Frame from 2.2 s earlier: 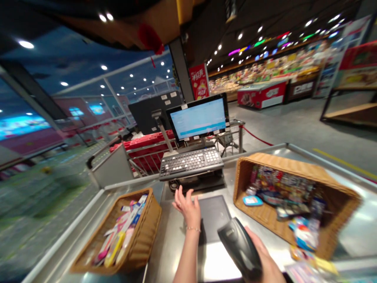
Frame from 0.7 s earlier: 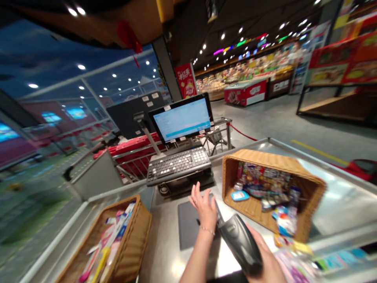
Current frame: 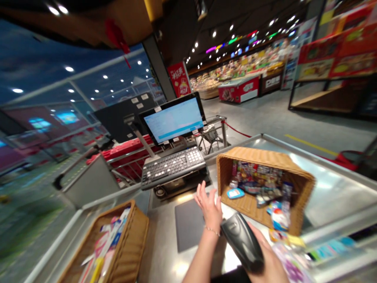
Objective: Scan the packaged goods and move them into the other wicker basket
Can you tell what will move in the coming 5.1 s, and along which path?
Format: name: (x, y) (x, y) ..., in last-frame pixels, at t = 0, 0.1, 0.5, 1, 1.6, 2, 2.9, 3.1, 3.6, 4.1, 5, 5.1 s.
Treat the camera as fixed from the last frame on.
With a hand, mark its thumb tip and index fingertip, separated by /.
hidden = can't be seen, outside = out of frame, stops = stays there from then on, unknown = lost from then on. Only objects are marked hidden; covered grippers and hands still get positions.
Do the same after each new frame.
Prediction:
black handheld barcode scanner: (242, 241) (243, 242) (248, 241) (253, 239) (255, 239) (255, 239) (254, 239) (256, 240) (255, 240) (249, 242) (238, 249) (237, 250)
small light-blue package: (236, 193) (236, 193) (236, 193) (236, 193) (236, 193) (237, 192) (241, 195) (241, 195) (244, 200) (231, 197) (206, 194) (205, 194)
left hand: (216, 198)/(217, 192) (217, 198)/(218, 192) (228, 198)/(229, 193) (237, 199)/(240, 192) (237, 198)/(240, 192) (232, 193)/(235, 188) (240, 201)/(235, 191) (240, 197)/(235, 187) (241, 204)/(239, 199) (224, 200)/(227, 195) (200, 200)/(203, 194) (199, 201)/(202, 194)
right hand: (243, 246)/(235, 232) (244, 246)/(236, 232) (249, 249)/(242, 230) (251, 249)/(246, 227) (257, 248)/(250, 229) (260, 247)/(251, 228) (258, 248)/(249, 229) (260, 249)/(251, 228) (261, 250)/(252, 228) (251, 249)/(244, 233) (239, 257)/(232, 236) (237, 258)/(232, 233)

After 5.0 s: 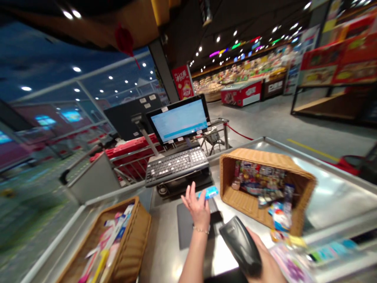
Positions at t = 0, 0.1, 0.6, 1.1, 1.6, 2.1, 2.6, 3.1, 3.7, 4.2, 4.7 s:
black handheld barcode scanner: (240, 245) (240, 246) (231, 249) (222, 252) (212, 259) (205, 265) (199, 270) (197, 269) (195, 270) hidden hidden
small light-blue package: (209, 193) (208, 193) (200, 194) (194, 196) (187, 199) (179, 203) (168, 208) (161, 212) (149, 219) (142, 224) (131, 232)
left hand: (203, 198)/(206, 192) (202, 198)/(205, 192) (195, 201)/(198, 194) (189, 203)/(192, 196) (182, 207)/(184, 199) (174, 211)/(176, 203) (164, 217)/(166, 210) (156, 222)/(158, 214) (145, 229)/(147, 221) (137, 235)/(138, 227) (127, 242)/(128, 234)

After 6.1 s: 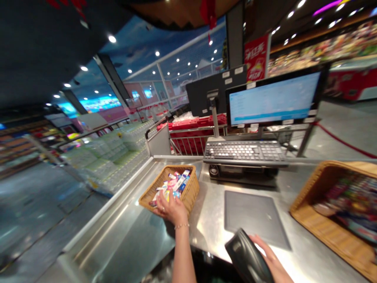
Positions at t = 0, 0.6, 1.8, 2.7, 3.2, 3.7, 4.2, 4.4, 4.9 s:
black handheld barcode scanner: (247, 256) (250, 257) (262, 262) (274, 265) (280, 266) (291, 269) (297, 268) (302, 269) (314, 273)
left hand: (174, 197)/(172, 191) (190, 192)/(189, 187) (211, 190)/(209, 184) (224, 190)/(223, 184) (236, 192)/(236, 186) (244, 193)/(245, 187) (256, 194)/(257, 187) (263, 195)/(265, 189) (283, 202)/(286, 195)
right hand: (257, 243)/(249, 237) (264, 247)/(252, 237) (264, 273)/(257, 250) (277, 277)/(266, 251) (285, 272)/(273, 247) (292, 277)/(283, 248) (303, 281)/(291, 251) outside/(294, 254) outside/(302, 253)

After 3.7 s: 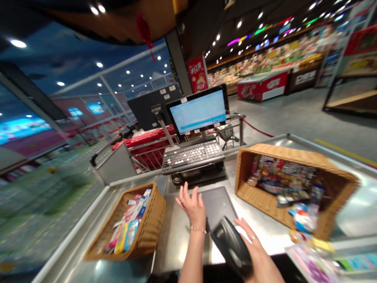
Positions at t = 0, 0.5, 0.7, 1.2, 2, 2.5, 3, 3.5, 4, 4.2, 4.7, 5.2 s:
black handheld barcode scanner: (232, 245) (236, 241) (239, 240) (245, 239) (258, 238) (265, 236) (274, 234) (279, 234) (285, 231) (286, 230) (290, 230) (286, 230)
left hand: (198, 195)/(198, 188) (206, 191)/(206, 185) (211, 190)/(211, 184) (224, 191)/(225, 184) (241, 190)/(244, 185) (255, 191)/(259, 186) (265, 196)/(269, 190) (275, 197)/(280, 192) (281, 199)/(287, 195) (283, 198)/(287, 196) (288, 199)/(285, 199) (274, 192)/(274, 194)
right hand: (233, 252)/(226, 231) (240, 250)/(232, 229) (243, 250)/(234, 231) (248, 246)/(238, 227) (264, 245)/(252, 227) (270, 245)/(259, 222) (280, 241)/(268, 219) (288, 243)/(275, 221) (291, 238)/(279, 218) (292, 238)/(279, 216) (298, 237)/(285, 217) (294, 240)/(280, 218)

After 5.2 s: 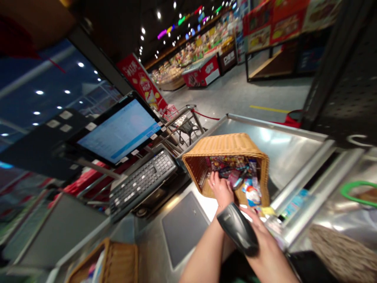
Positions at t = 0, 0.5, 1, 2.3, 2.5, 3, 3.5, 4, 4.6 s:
black handheld barcode scanner: (237, 228) (232, 235) (223, 248) (210, 271) (210, 274) (210, 274) (207, 279) (207, 278) outside
pink carded package: (232, 178) (216, 185) (198, 191) (168, 208) (167, 209) (162, 212) (154, 216) (149, 219) (144, 224)
left hand: (226, 182)/(228, 183) (208, 189)/(211, 190) (190, 195)/(194, 196) (160, 213)/(165, 214) (158, 215)/(163, 215) (154, 217)/(159, 217) (146, 222)/(151, 221) (142, 226)/(146, 225) (136, 231)/(141, 230)
right hand: (245, 235)/(231, 216) (239, 243)/(226, 224) (230, 258)/(219, 239) outside/(203, 254) outside/(202, 258) outside/(205, 261) outside/(201, 268) outside/(201, 268) outside/(197, 278)

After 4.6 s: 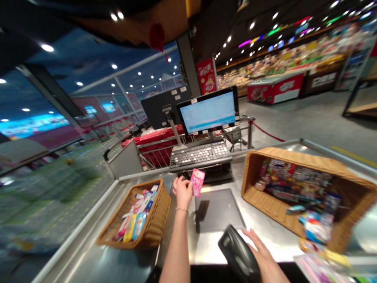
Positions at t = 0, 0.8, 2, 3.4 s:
black handheld barcode scanner: (239, 253) (231, 258) (226, 256) (220, 255)
pink carded package: (197, 182) (188, 185) (175, 190) (167, 195)
left hand: (191, 183)/(193, 185) (182, 185)/(183, 188) (169, 191)/(171, 194) (160, 198)/(162, 199)
right hand: (242, 266)/(234, 244) (238, 272)/(227, 246) (234, 270)/(222, 244) (224, 267)/(217, 244)

